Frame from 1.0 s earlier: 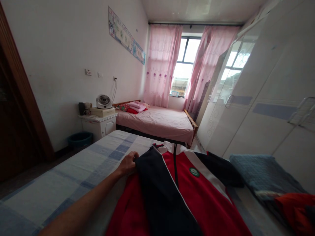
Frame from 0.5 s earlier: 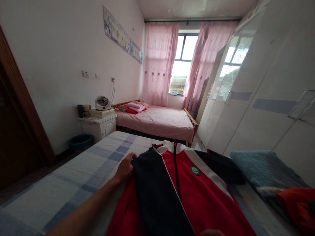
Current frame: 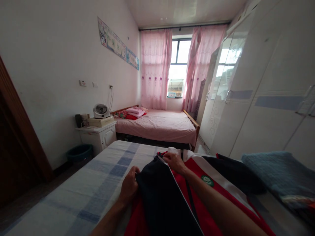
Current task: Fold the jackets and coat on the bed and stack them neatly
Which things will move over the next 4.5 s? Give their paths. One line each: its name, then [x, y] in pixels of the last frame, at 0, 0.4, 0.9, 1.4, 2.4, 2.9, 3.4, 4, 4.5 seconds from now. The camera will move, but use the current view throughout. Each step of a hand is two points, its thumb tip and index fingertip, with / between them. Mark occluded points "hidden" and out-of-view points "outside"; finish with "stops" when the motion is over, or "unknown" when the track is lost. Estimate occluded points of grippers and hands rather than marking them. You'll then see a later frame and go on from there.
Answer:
red and navy track jacket: [190, 206] [188, 204] [187, 204] [190, 209] [207, 233] [193, 205] [194, 202] stops
left hand: [139, 177]/[140, 176] [138, 177]/[139, 175] [134, 174]/[137, 170] [149, 181]/[152, 173] [193, 201]/[193, 191] [192, 211]/[195, 197] [193, 209]/[194, 197] [174, 179]/[173, 178] [187, 190]/[179, 179]
right hand: [164, 158]/[163, 160] [158, 153]/[159, 155] [161, 145]/[162, 145] [162, 182]/[161, 169] unknown

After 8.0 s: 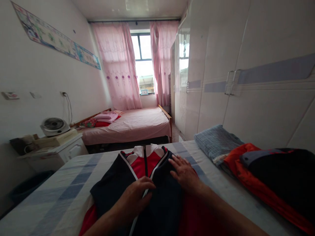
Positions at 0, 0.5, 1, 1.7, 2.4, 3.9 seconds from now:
red and navy track jacket: [149, 200] [151, 190] [151, 189] [148, 221] outside outside
left hand: [150, 192]/[158, 189] [172, 149]/[169, 146] [159, 137]/[158, 137] [140, 204]/[145, 192] outside unknown
right hand: [173, 171]/[170, 161] [172, 178]/[170, 167] [172, 178]/[170, 167] [175, 178]/[173, 167] outside unknown

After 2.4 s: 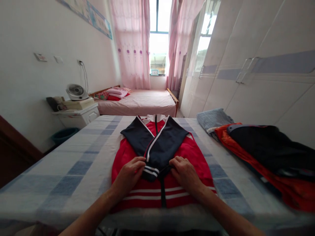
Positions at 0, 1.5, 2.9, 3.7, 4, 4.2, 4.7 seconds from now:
red and navy track jacket: [158, 157] [157, 159] [158, 157] [158, 158] [159, 158] [158, 158] [160, 151]
left hand: [143, 167]/[148, 168] [116, 216]/[115, 196] [124, 190]/[127, 174] [110, 207]/[119, 204] [121, 201]/[124, 191] [134, 189]/[140, 180] [165, 151]/[167, 141]
right hand: [173, 169]/[169, 167] [151, 205]/[147, 196] [149, 191]/[142, 187] [163, 193]/[156, 189] [190, 193]/[180, 178] [201, 193]/[192, 189] [184, 134]/[179, 132]

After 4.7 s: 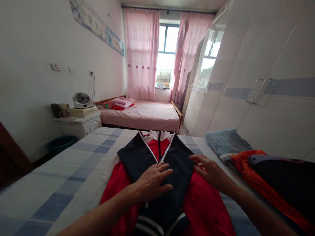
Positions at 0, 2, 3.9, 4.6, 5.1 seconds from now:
red and navy track jacket: [163, 187] [161, 222] [163, 175] [164, 174] [187, 172]
left hand: [171, 189]/[174, 172] outside [128, 160]/[127, 165] [135, 158]/[134, 156] [197, 154]/[193, 144]
right hand: [196, 165]/[189, 160] [229, 228]/[212, 213] [199, 152]/[201, 148] [163, 160]/[164, 150] unknown

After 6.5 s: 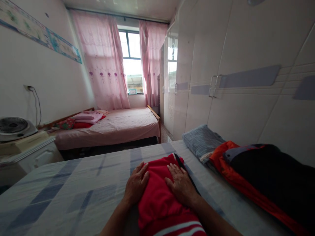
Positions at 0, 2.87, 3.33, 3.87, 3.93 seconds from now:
red and navy track jacket: [165, 193] [189, 129] [202, 138] stops
left hand: [148, 172]/[148, 164] [154, 194]/[167, 195] [155, 194]/[169, 199] [155, 196]/[170, 202] [156, 197]/[170, 203]
right hand: [166, 178]/[167, 166] [203, 115]/[201, 124] [216, 136]/[218, 136] [176, 192]/[174, 178] [176, 196]/[173, 183]

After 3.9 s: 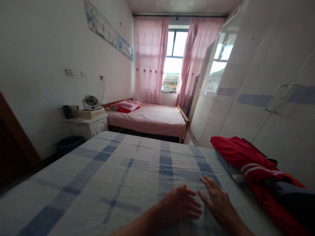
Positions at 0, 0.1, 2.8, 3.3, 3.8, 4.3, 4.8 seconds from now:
black coat with gray and red patterned panel: [299, 205] [299, 205] [299, 205] outside [289, 233] [197, 205] [168, 205]
right hand: [200, 191]/[199, 180] [199, 195]/[197, 184] [237, 205]/[230, 196] outside unknown

